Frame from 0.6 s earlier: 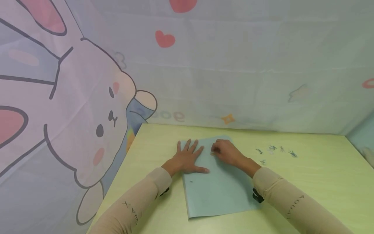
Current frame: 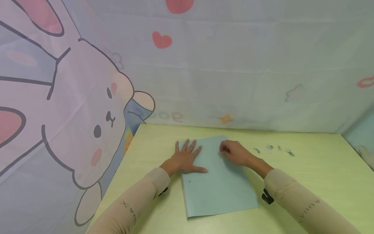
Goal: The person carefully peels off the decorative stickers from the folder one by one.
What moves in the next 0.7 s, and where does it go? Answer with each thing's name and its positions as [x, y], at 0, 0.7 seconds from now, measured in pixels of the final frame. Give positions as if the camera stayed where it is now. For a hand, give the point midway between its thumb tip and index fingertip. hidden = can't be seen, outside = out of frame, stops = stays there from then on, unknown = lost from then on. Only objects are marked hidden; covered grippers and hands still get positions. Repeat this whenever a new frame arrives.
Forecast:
small orange flower sticker: [221, 153] [233, 154]
right hand: [218, 150] [230, 150]

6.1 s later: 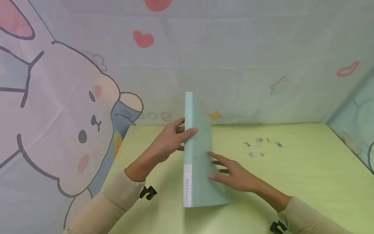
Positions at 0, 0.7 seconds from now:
light blue folder: [200, 156] [207, 144]
left hand: [193, 122] [216, 126]
right hand: [207, 160] [212, 146]

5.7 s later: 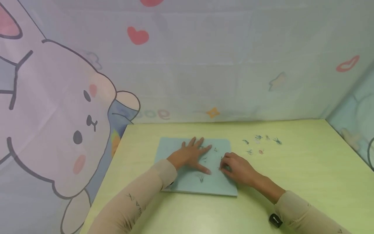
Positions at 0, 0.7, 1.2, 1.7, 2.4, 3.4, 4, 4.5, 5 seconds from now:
red flower sticker: [221, 169] [227, 162] [240, 147] [257, 142] [272, 147] [271, 150] hidden hidden [271, 150]
right hand: [219, 167] [224, 159] [236, 146] [252, 140] [266, 143] [265, 144] [256, 140] [243, 140] [229, 144]

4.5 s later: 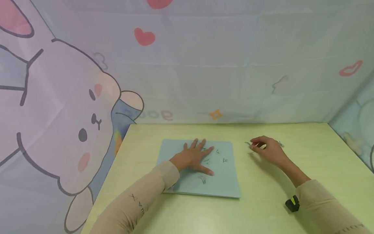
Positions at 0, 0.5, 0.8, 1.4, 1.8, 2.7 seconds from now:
right hand: [245, 143] [230, 146] [223, 148] [222, 156] stops

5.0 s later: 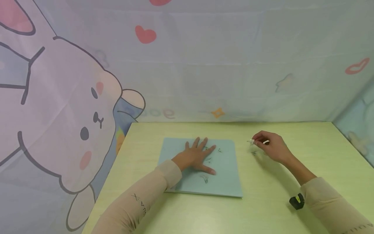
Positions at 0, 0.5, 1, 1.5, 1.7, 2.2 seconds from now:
dark green sprig sticker: [252, 142] [272, 140] [287, 150] [288, 153] [288, 153] hidden
right hand: [248, 140] [266, 138] [278, 144] [279, 146] [279, 146] [278, 140]

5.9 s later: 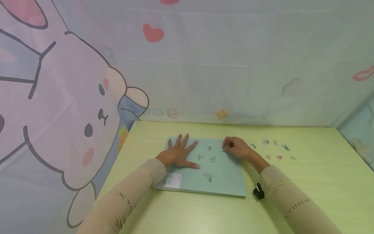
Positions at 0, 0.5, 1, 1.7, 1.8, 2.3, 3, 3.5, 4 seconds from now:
small green leaf sticker: [224, 150] [224, 150] [226, 149] [225, 150] [225, 150] [227, 150] [233, 145] [252, 151] [259, 161]
right hand: [221, 146] [221, 145] [223, 145] [223, 145] [222, 146] [223, 143] [229, 141] [248, 148] [255, 159]

